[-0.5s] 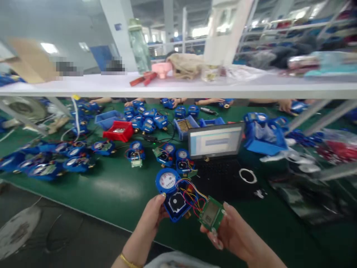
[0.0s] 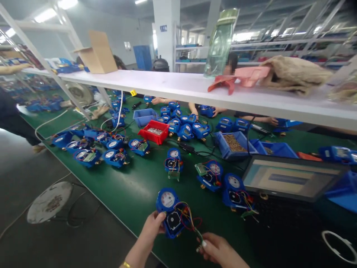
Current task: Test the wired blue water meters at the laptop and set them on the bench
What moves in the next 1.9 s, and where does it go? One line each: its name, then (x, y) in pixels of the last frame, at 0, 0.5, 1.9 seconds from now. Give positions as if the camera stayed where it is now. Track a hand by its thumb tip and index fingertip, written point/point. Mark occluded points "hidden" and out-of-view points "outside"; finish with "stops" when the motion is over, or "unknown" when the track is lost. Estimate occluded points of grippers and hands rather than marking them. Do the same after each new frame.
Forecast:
blue water meter with wired circuit board: (171, 212) (158, 205) (163, 174)
left hand: (166, 209)/(166, 214) (152, 202)/(155, 206) (155, 168)/(153, 173)
right hand: (203, 240)/(196, 245) (195, 204)/(188, 204) unknown

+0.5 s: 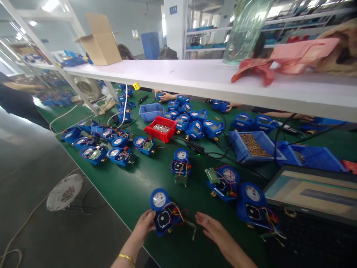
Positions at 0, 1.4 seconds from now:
blue water meter with wired circuit board: (163, 211) (169, 177)
left hand: (156, 210)/(160, 213) (160, 171)/(159, 176)

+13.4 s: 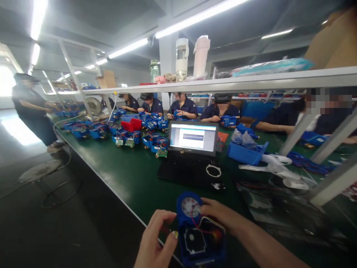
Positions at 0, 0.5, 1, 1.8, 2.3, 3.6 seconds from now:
blue water meter with wired circuit board: (198, 229) (174, 210) (179, 203) (176, 196) (170, 200) (178, 205)
black computer mouse: (304, 218) (304, 218) (304, 218) (288, 205) (284, 204) (283, 205)
left hand: (175, 232)/(178, 219) (169, 227)/(167, 202) (189, 226)/(204, 201) (190, 217)/(193, 200) (197, 222)/(193, 207) (188, 168)/(185, 179)
right hand: (200, 211)/(193, 207) (190, 198)/(191, 203) (193, 201)/(187, 195) (282, 207)/(283, 195) (276, 207)/(273, 196) (273, 209)/(270, 197)

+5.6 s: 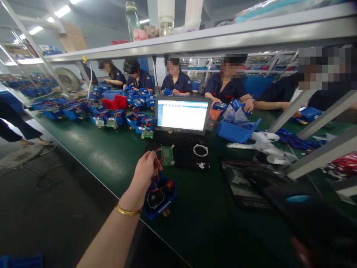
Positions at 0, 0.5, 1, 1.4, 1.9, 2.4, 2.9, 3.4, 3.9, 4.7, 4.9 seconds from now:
black computer mouse: (268, 179) (268, 179) (268, 179) (260, 181) stops

